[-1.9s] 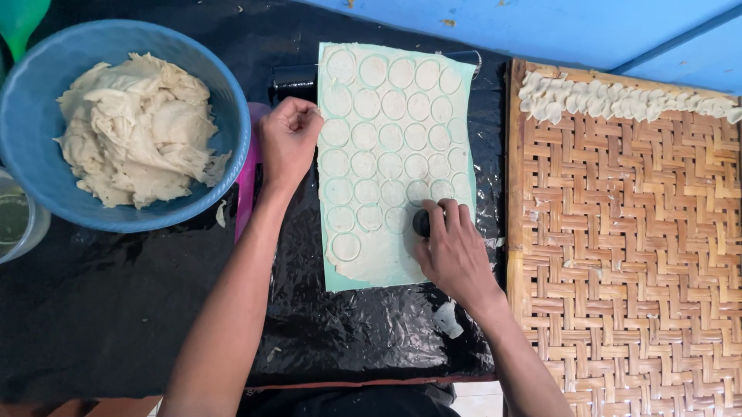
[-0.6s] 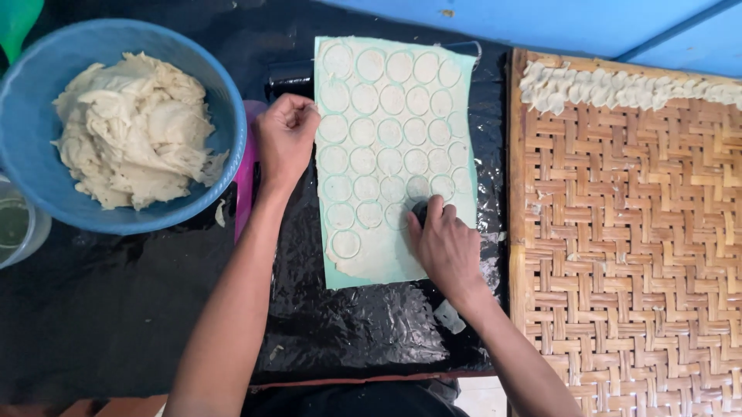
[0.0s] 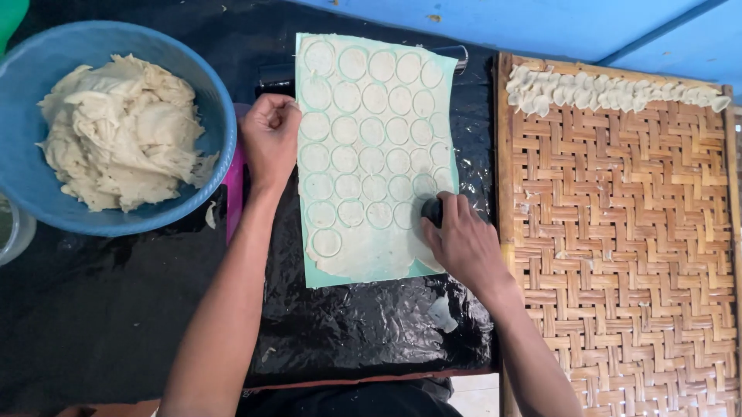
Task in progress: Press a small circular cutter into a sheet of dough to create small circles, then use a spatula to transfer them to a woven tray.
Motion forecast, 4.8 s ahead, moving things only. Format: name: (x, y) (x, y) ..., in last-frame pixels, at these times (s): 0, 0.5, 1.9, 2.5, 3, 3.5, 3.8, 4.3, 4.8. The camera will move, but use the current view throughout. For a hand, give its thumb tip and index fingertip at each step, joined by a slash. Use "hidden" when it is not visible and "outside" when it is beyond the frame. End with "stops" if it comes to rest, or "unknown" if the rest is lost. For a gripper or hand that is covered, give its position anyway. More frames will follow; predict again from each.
small black circular cutter: (432, 211) (428, 211) (467, 229) (421, 240) (420, 240) (398, 239) (394, 242) (403, 237) (368, 244)
right hand: (423, 220)/(444, 199) (416, 219)/(440, 209) (451, 236)/(471, 236) (404, 246)/(434, 243) (409, 246)/(440, 232) (385, 249)/(409, 232) (383, 248)/(410, 231) (388, 247)/(414, 236) (359, 249)/(390, 232)

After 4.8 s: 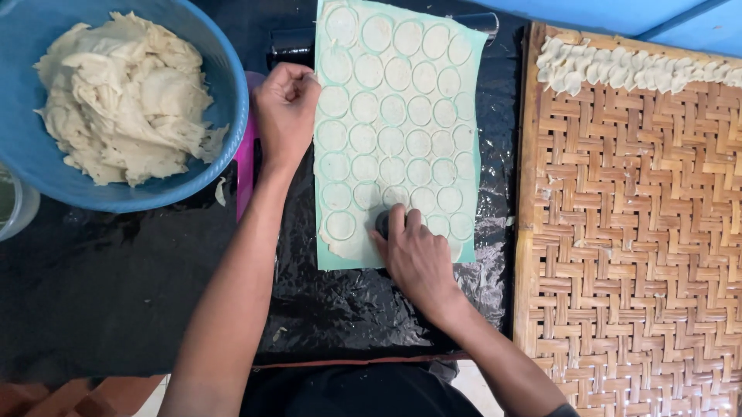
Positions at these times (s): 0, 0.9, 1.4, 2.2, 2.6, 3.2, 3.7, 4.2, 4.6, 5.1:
small black circular cutter: (385, 224) (363, 228) (402, 217) (384, 255) (452, 208) (502, 94) (498, 93) (487, 87) hidden hidden
pink spatula: (245, 151) (245, 151) (245, 151) (245, 151) (245, 151) (245, 151) (245, 151) (264, 137) (292, 142) (285, 148)
left hand: (313, 76)/(313, 81) (313, 73)/(314, 80) (313, 77)/(312, 83) (313, 77)/(313, 83) (320, 76)/(321, 85) (336, 88)/(341, 91) (304, 149)/(281, 125) (258, 190)/(235, 151) (283, 167)/(271, 172) (278, 175)/(266, 182)
right hand: (376, 228)/(409, 212) (347, 239)/(381, 218) (382, 228)/(407, 215) (371, 271)/(395, 244) (442, 211)/(461, 205) (494, 99)/(519, 91) (491, 98)/(519, 93) (481, 94)/(505, 87) (476, 96)/(501, 92) (475, 95)/(501, 89)

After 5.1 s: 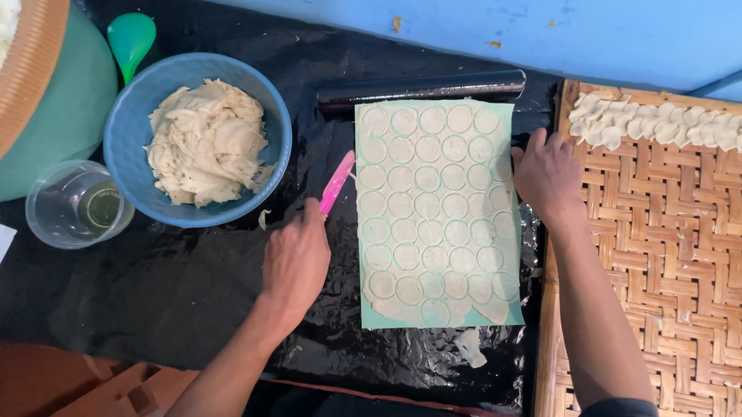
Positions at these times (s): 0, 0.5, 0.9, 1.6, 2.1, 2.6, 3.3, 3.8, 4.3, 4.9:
pink spatula: (333, 192) (338, 213) (323, 214) (333, 213) (336, 192) (325, 241) (321, 258) (324, 270) (317, 269) (331, 274)
left hand: (322, 217)/(312, 222) (328, 239)/(317, 241) (315, 246)/(303, 249) (328, 240)/(316, 244) (330, 217)/(321, 218) (319, 271)/(308, 279) (315, 288)/(302, 297) (316, 302)/(306, 306) (309, 302)/(298, 305) (325, 303)/(314, 304)

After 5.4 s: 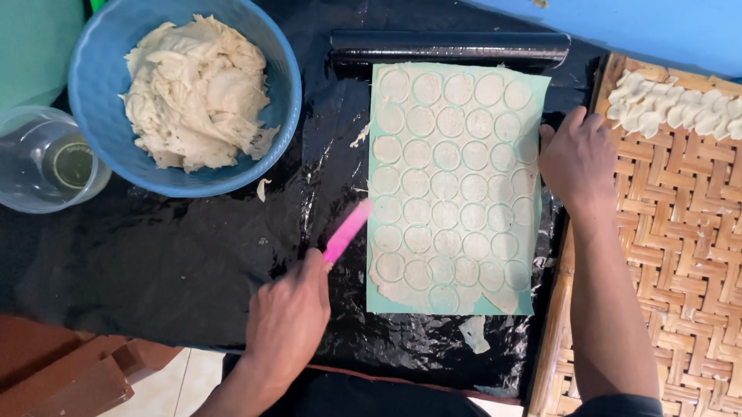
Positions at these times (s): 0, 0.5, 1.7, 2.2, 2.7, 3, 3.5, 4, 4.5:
pink spatula: (342, 240) (340, 230) (342, 215) (336, 178) (335, 148) (330, 178) (142, 121) (326, 193) (340, 176)
left hand: (326, 268)/(313, 270) (326, 257)/(313, 260) (327, 237)/(315, 244) (326, 203)/(312, 209) (329, 169)/(316, 174) (322, 198)/(323, 208) (138, 147)/(131, 150) (319, 202)/(318, 210) (325, 184)/(328, 197)

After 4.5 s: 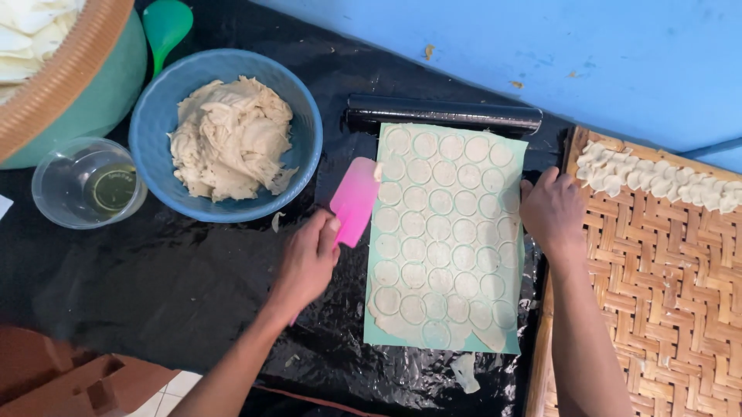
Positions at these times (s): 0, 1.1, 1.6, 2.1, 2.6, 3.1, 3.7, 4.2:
pink spatula: (350, 214) (364, 217) (497, 236) (481, 274) (457, 247) (446, 241) (446, 237) (434, 238)
small dough circle: (390, 193) (390, 193) (390, 193) (390, 193) (390, 193) (390, 193) (390, 193) (405, 207)
left hand: (337, 220)/(337, 232) (353, 252)/(356, 242) (453, 267)/(453, 258) (394, 170)/(396, 169) (382, 203)/(401, 186) stops
right hand: (524, 182)/(550, 182) (531, 184)/(565, 175) (491, 263)/(470, 251) (481, 305)/(468, 305) (461, 279)/(460, 291) (452, 268)/(450, 280) (454, 263)/(453, 276) (446, 262)/(442, 283)

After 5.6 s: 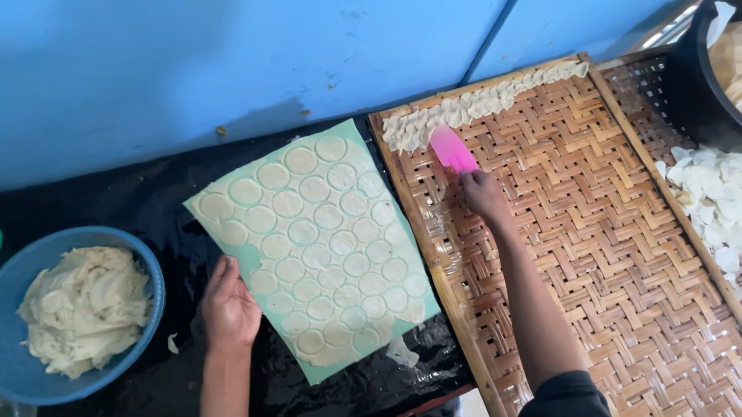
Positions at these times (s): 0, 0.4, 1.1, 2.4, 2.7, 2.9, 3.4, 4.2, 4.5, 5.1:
pink spatula: (457, 155) (465, 162) (349, 252) (361, 244) (436, 195) (470, 164) (468, 163) (371, 243) (370, 245) (361, 249)
green sheet with rolled dough: (318, 247) (347, 241) (355, 225) stops
small dough circle: hidden hidden (300, 241) (327, 221) (411, 165) (455, 137) (452, 138) hidden hidden hidden
left hand: (231, 261)/(239, 242) (270, 235)/(282, 218) (275, 221)/(288, 201) stops
right hand: (464, 171)/(464, 181) (471, 179)/(479, 188) (365, 274)/(374, 277) (379, 266)/(380, 282) (446, 218)/(438, 231) (475, 185)/(468, 197) (473, 179)/(478, 188) (387, 266)/(397, 271) (386, 264)/(395, 267) (380, 266)/(388, 281)

